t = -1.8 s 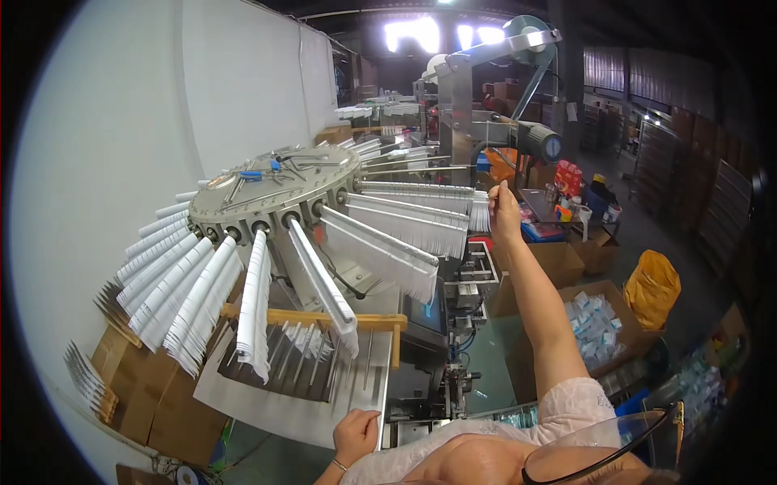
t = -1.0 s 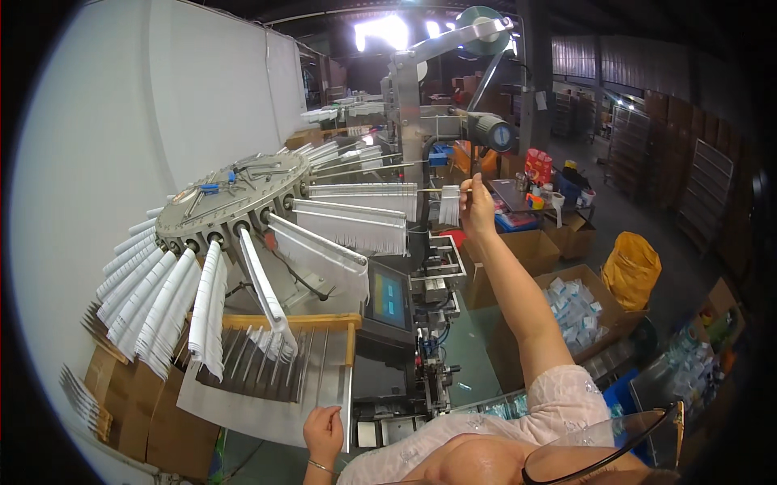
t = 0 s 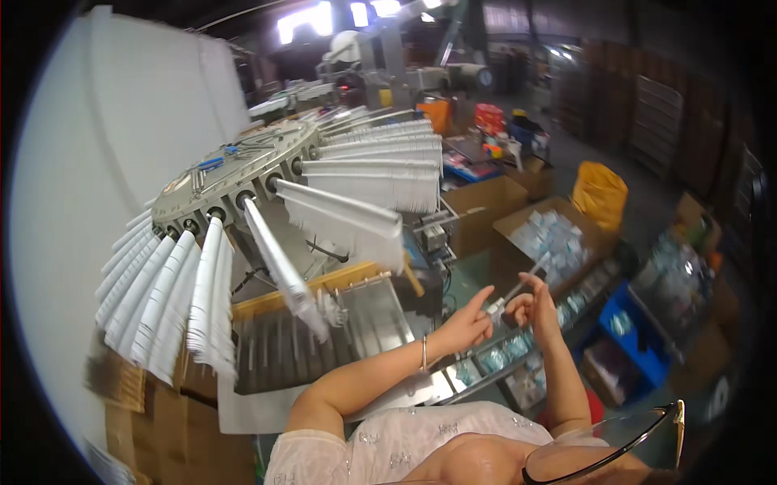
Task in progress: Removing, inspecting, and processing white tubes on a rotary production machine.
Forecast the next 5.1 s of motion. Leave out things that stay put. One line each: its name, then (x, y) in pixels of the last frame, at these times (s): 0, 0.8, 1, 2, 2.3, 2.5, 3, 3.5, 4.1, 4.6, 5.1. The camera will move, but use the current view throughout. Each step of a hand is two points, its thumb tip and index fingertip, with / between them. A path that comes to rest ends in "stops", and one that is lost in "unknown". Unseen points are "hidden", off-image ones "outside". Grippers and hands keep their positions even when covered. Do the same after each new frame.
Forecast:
metal rod with white tubes: (515, 291) (363, 422) (326, 396) (347, 401) (376, 430) (364, 427) (378, 380) (397, 421) (355, 390) (409, 415) (351, 380)
left hand: (490, 322)/(492, 289) (308, 331)/(322, 327) (298, 302)/(312, 311) (326, 332)/(333, 337) (326, 291)/(332, 295) (335, 287)/(341, 289) (328, 284)/(338, 289) (333, 282)/(342, 288) (332, 288)/(338, 292) (339, 287)/(349, 288) (347, 294)/(357, 294)
right hand: (549, 283)/(527, 281) (388, 471)/(385, 460) (361, 459)/(355, 450) (371, 441)/(363, 434) outside/(394, 483) (389, 473)/(381, 467) (413, 426)/(406, 417) outside/(433, 474) (391, 441)/(383, 431) outside/(448, 473) (392, 437)/(385, 425)

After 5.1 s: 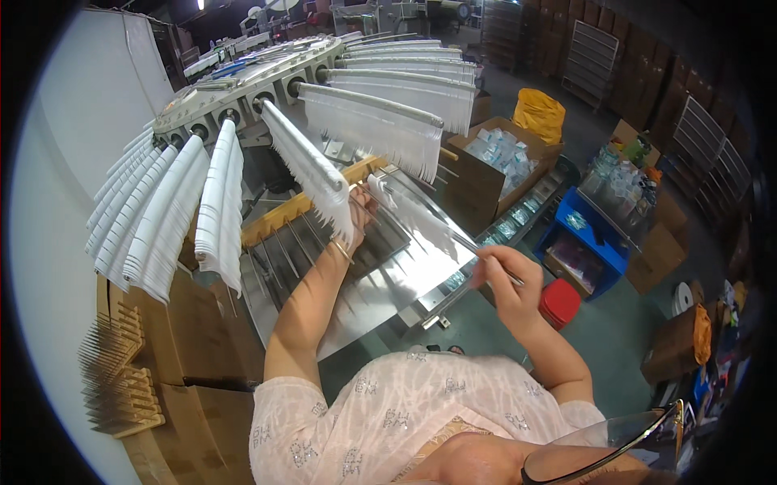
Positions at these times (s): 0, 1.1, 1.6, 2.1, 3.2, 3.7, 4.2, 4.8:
metal rod with white tubes: (439, 226) (345, 250) (345, 262) stops
wooden rack with bare metal pins: (303, 201) (303, 201) (338, 181) (221, 337) hidden hidden hidden hidden
wooden pin rack loaded with white tubes: hidden hidden hidden hidden outside (167, 472) (168, 444) (217, 404)
left hand: (366, 189)/(375, 188) (297, 288)/(290, 278) (214, 270)/(217, 258) (150, 347)/(153, 338) outside outside outside (118, 455)/(117, 447)
right hand: (495, 262)/(482, 256) (389, 228)/(392, 223) (417, 162)/(423, 141) (396, 268)/(387, 259) outside (192, 459)/(193, 460) (222, 453)/(211, 443) (282, 419)/(269, 405)

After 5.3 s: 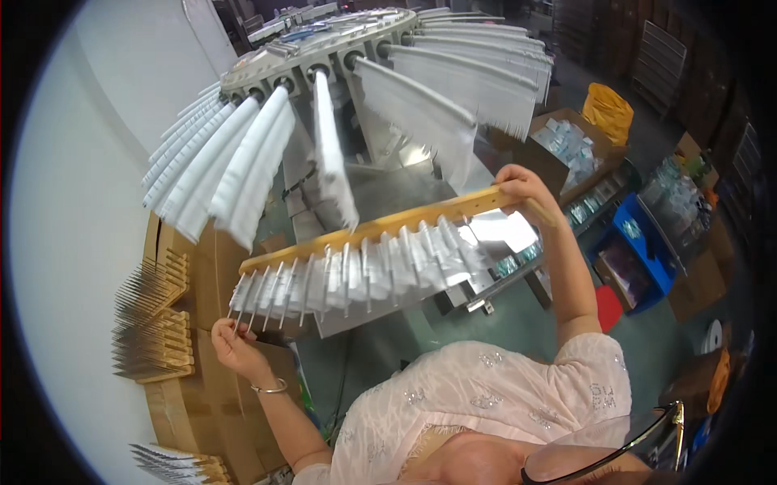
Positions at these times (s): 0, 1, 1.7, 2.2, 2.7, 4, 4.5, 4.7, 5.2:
metal rod with white tubes: (408, 227) (408, 227) (408, 227) (421, 251) (326, 299) (266, 322) (265, 317) (264, 317) (261, 311)
wooden pin rack loaded with white tubes: (374, 229) (352, 162) (345, 172) stops
left hand: (222, 323)/(233, 319) (274, 235)/(266, 223) (340, 270)/(331, 255) (352, 276)/(351, 272) (271, 299)/(255, 284) (269, 317)/(266, 312) (269, 316)/(266, 304) (264, 313)/(265, 307) (253, 310)/(244, 311)
right hand: (503, 183)/(499, 181) (498, 115)/(483, 118) (489, 179)/(482, 171) (498, 224)/(495, 218) (437, 281)/(422, 286) (354, 324)/(341, 323) (352, 320)/(338, 320) stops

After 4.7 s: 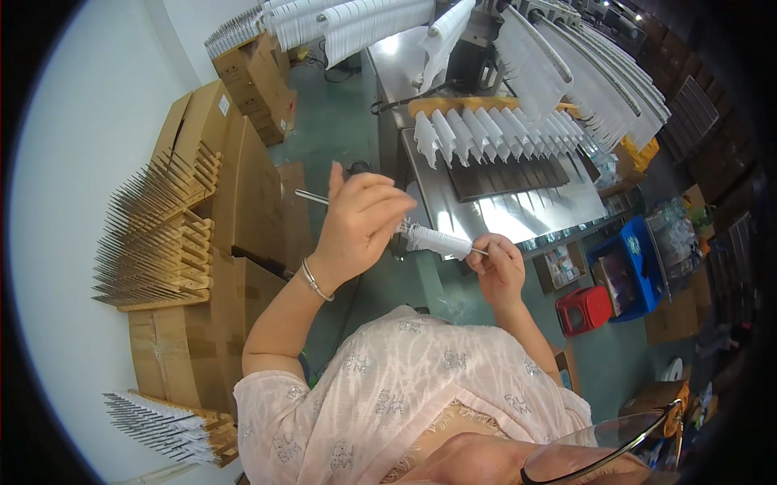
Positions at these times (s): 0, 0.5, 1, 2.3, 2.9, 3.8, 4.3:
metal rod with white tubes: (401, 227) (403, 218) (405, 213) (417, 219) (404, 246) (441, 228) (461, 229)
left hand: (403, 222)/(409, 213) (391, 215)/(389, 213) (416, 237)/(411, 232) (409, 238)/(401, 235) (408, 201)/(393, 204) (411, 212)/(423, 199) (433, 214)/(447, 199)
right hand: (497, 244)/(479, 243) (502, 242)/(484, 240) (501, 241)/(485, 240) (515, 249)/(498, 248) (504, 260)/(489, 261) (534, 266)/(516, 262) (529, 285)/(522, 270)

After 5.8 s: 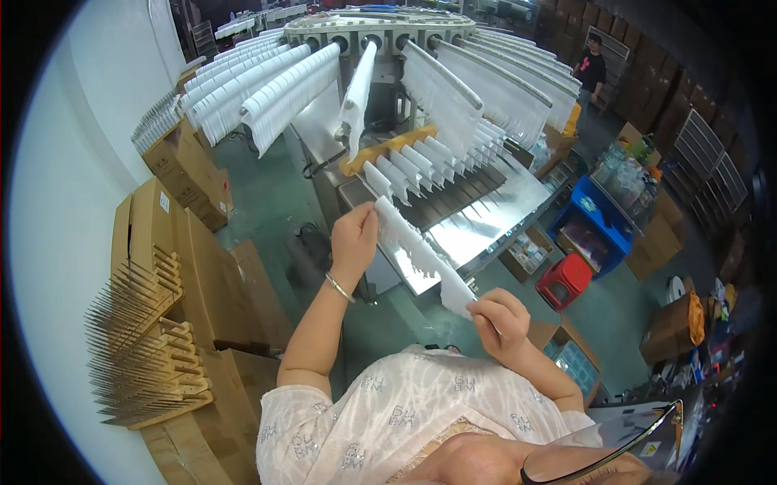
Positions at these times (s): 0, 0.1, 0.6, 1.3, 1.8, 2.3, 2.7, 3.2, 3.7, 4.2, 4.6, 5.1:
metal rod with white tubes: (425, 252) (432, 259) (434, 243) (509, 276) (579, 218) (603, 178) (607, 188) (602, 148) (582, 126) (555, 101) (543, 92) (526, 86)
left hand: (372, 211)/(375, 207) (374, 220)/(378, 212) (376, 212)/(375, 177) (438, 252)/(445, 246) (547, 239)/(545, 252) (611, 226)/(612, 225) (617, 188)/(619, 186) (582, 116)/(584, 113) (547, 111)/(547, 107) (523, 91)/(522, 88) (514, 83)/(511, 80) (500, 80)/(497, 78)
right hand: (477, 312)/(477, 305) (490, 321)/(490, 315) (499, 306)/(495, 299) (590, 290)/(588, 283) (616, 240)/(617, 239) (624, 224)/(623, 219) (632, 219)/(631, 215) (635, 180)/(634, 175) (620, 136)/(615, 135) (584, 99)/(580, 101) (567, 85)/(562, 87) (549, 78)/(544, 81)

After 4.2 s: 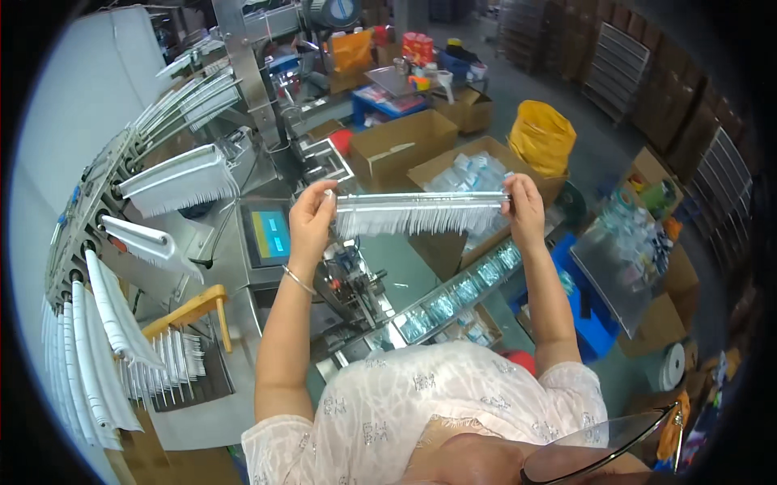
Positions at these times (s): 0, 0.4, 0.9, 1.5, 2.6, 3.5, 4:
metal rod with white tubes: (419, 202) (407, 174) (371, 165) (334, 92) (210, 116) (256, 95) (260, 95)
left hand: (333, 196)/(337, 185) (322, 177)/(323, 167) (297, 176)/(299, 168) (243, 121)/(242, 98) (290, 357)/(288, 349) (283, 378)/(283, 375) (280, 378)/(280, 375)
right hand: (518, 178)/(507, 181) (489, 140)/(478, 144) (450, 126)/(440, 134) (436, 79)/(420, 80) (287, 64)/(276, 87) (294, 59)/(283, 83) (295, 61)/(284, 83)

